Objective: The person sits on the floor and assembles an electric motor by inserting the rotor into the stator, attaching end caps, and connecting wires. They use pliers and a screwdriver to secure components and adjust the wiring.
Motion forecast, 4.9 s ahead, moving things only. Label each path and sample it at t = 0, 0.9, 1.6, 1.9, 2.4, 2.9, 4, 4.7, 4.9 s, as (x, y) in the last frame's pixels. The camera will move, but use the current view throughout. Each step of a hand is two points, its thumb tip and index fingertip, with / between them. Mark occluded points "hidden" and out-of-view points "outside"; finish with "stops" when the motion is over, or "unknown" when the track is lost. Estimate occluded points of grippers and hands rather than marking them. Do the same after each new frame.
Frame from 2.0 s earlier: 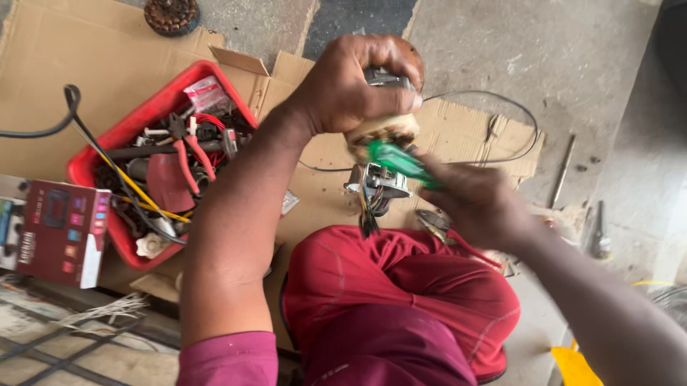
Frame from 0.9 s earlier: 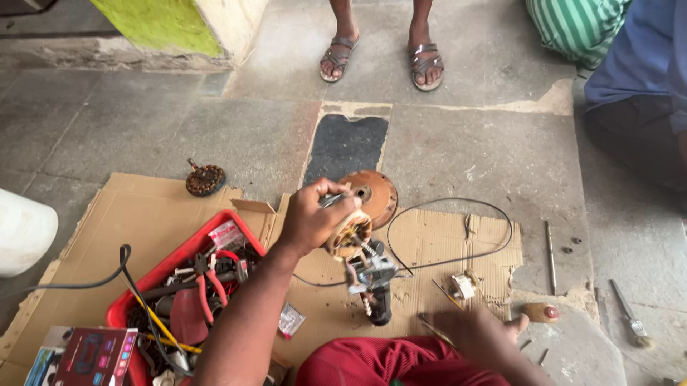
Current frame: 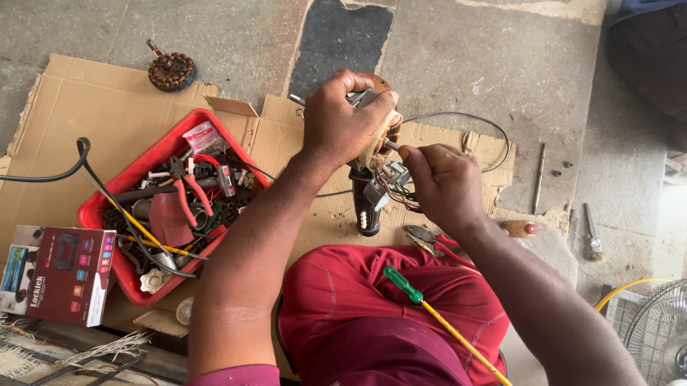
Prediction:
fan motor body with windings, shaft and wires: (370, 127) (373, 118) (374, 115) (375, 113) (374, 114) (375, 115) (349, 116) (344, 113) (354, 115)
silver metal motor end cap: (386, 184) (413, 174) (439, 167) (439, 145) (440, 138) (425, 114) (395, 123) (387, 138) (392, 121)
left hand: (388, 96)/(372, 89) (385, 80)/(365, 82) (380, 79)/(359, 80) (381, 80)/(360, 81) (378, 77)/(355, 77) (383, 77)/(360, 79) (345, 74)/(325, 82) (338, 70)/(313, 79) (348, 70)/(324, 79)
right hand: (404, 149)/(408, 157) (382, 198)/(421, 156) (444, 183)/(480, 135) (456, 142)/(453, 130) (446, 167)/(448, 132) (440, 145)/(433, 140) (411, 150)/(413, 138) (394, 156)/(394, 149) (403, 152)/(404, 137)

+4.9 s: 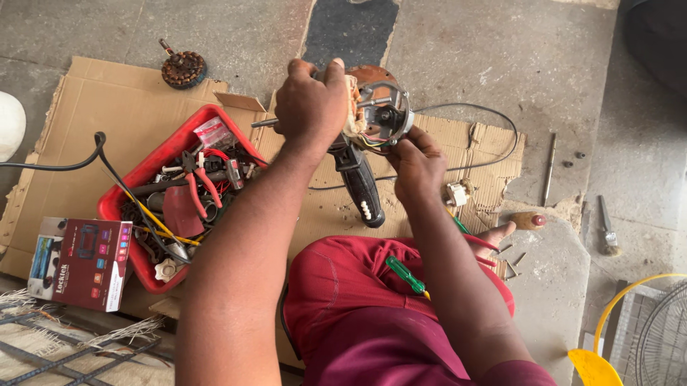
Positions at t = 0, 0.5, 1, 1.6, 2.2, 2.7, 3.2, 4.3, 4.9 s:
fan motor body with windings, shaft and wires: (343, 107) (350, 105) (352, 105) (342, 105) (329, 106) (322, 117) (333, 106) (359, 104) (348, 106)
silver metal motor end cap: (384, 114) (394, 122) (390, 121) (380, 115) (365, 120) (361, 133) (376, 124) (408, 97) (410, 100)
left hand: (335, 63)/(314, 73) (342, 62)/(318, 68) (346, 60)/(322, 66) (340, 62)/(318, 73) (321, 66)/(303, 81) (311, 76)/(298, 91) (323, 62)/(315, 72) (359, 59)/(330, 64) (352, 58)/(324, 61)
right hand: (396, 144)/(397, 129) (397, 152)/(400, 138) (421, 130)/(409, 133) (411, 126)/(406, 126) (382, 138)/(384, 128) (381, 151)/(380, 154) (394, 146)/(392, 147) (428, 124)/(438, 104) (430, 134)/(435, 94)

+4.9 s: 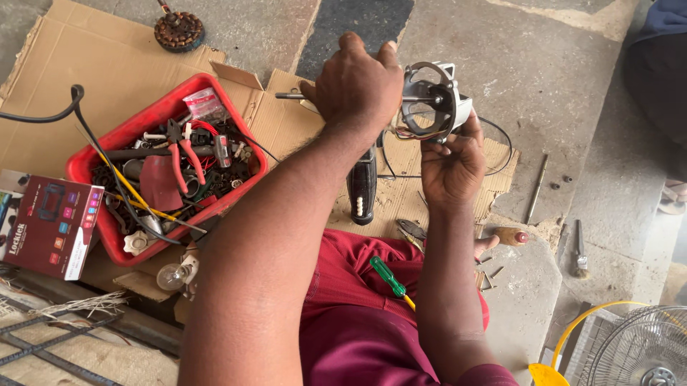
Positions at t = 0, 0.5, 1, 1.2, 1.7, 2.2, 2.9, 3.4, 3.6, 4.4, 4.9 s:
silver metal motor end cap: (435, 102) (426, 95) (419, 99) (412, 96) (413, 91) (412, 92) (410, 96) (413, 93) (413, 91) (409, 95) (414, 121)
left hand: (384, 49)/(352, 48) (388, 41)/(354, 39) (429, 81)/(368, 53) (419, 71)/(359, 51) (421, 73)/(363, 52) (415, 73)/(353, 47) (415, 72)/(356, 49) (418, 71)/(359, 46) (418, 71)/(360, 47) (415, 75)/(358, 49) (427, 106)/(378, 66)
right hand: (450, 139)/(461, 99) (433, 135)/(443, 106) (432, 136)/(446, 125) (432, 150)/(443, 136) (411, 128)/(412, 115) (413, 136)/(422, 134) (413, 126)/(415, 107) (418, 123)/(416, 121) (425, 127)/(421, 120) (428, 148)/(441, 142) (421, 132)/(413, 112)

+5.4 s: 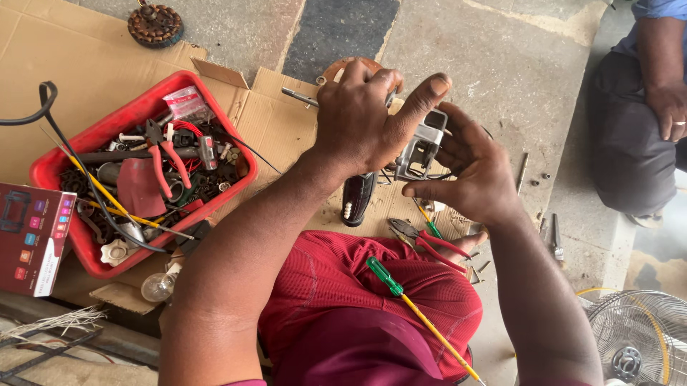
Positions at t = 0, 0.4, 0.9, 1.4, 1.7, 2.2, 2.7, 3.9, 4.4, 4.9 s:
fan motor body with windings, shaft and wires: (381, 116) (381, 119) (383, 120) (388, 116) (392, 132) hidden hidden (396, 145) (422, 145) (387, 133)
silver metal motor end cap: (422, 145) (418, 146) (415, 142) (413, 136) (416, 160) (417, 144) (417, 130) (415, 158) (435, 164) (403, 163)
left hand: (435, 101)/(390, 83) (438, 108)/(395, 85) (441, 110)/(399, 85) (445, 107)/(398, 84) (452, 108)/(421, 101) unknown
right hand: (411, 186)/(441, 106) (407, 180)/(432, 112) (402, 181)/(423, 115) (399, 172)/(430, 114) (472, 109)/(437, 110) (429, 147)/(434, 137) (500, 119)/(436, 122) (471, 131)/(411, 111) (494, 119)/(435, 108) (449, 136)/(401, 114)

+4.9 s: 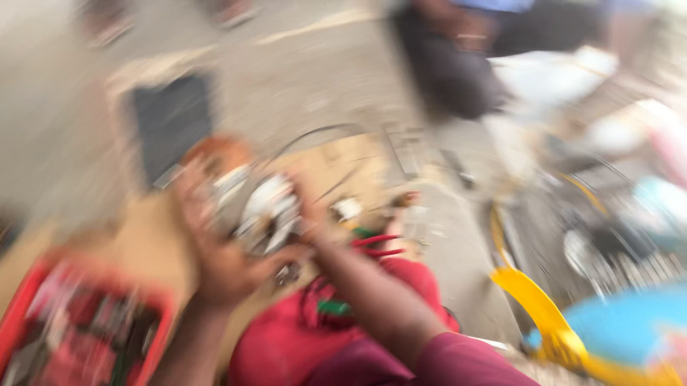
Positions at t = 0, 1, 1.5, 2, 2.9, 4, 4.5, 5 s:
fan motor body with windings, shaft and wires: (238, 199) (283, 199) (284, 196) (285, 208) (261, 218) (275, 196) stops
silver metal motor end cap: (269, 214) (304, 224) (305, 220) (312, 227) (293, 224) (307, 208) (308, 206) (306, 203)
left hand: (307, 254)/(202, 172) (311, 247)/(239, 173) (313, 246)/(240, 168) (310, 269)/(258, 176) (262, 199)/(259, 180) (277, 180)/(272, 165) stops
right hand: (300, 167)/(253, 170) (347, 148)/(286, 164) (344, 140)/(288, 159) (360, 155)/(299, 158) (284, 270)/(298, 190) (303, 247)/(314, 165) (295, 244)/(308, 169) (293, 236)/(323, 164)

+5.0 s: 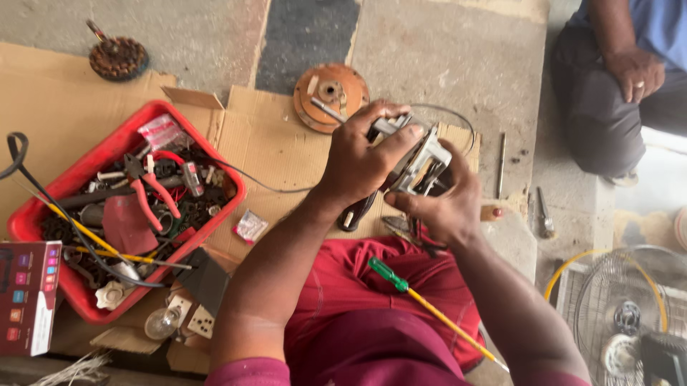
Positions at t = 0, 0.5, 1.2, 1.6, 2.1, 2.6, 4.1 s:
fan motor body with windings, shaft and wires: (395, 148) (396, 147) (384, 136) (406, 142) (406, 144) (403, 151) (391, 185)
silver metal motor end cap: (421, 166) (420, 168) (400, 166) (415, 174) (413, 176) (412, 182) (404, 210)
left hand: (415, 129)/(409, 111) (412, 129)/(412, 112) (402, 150)/(388, 88) (416, 224)/(384, 100) (417, 229)/(384, 103) (416, 231)/(388, 107) (412, 261)/(370, 137)
right hand: (395, 193)/(445, 136) (385, 202)/(438, 135) (469, 123)/(406, 108) (489, 142)/(420, 108) (468, 124)/(413, 114) (482, 134)/(411, 115) (469, 166)/(392, 153)

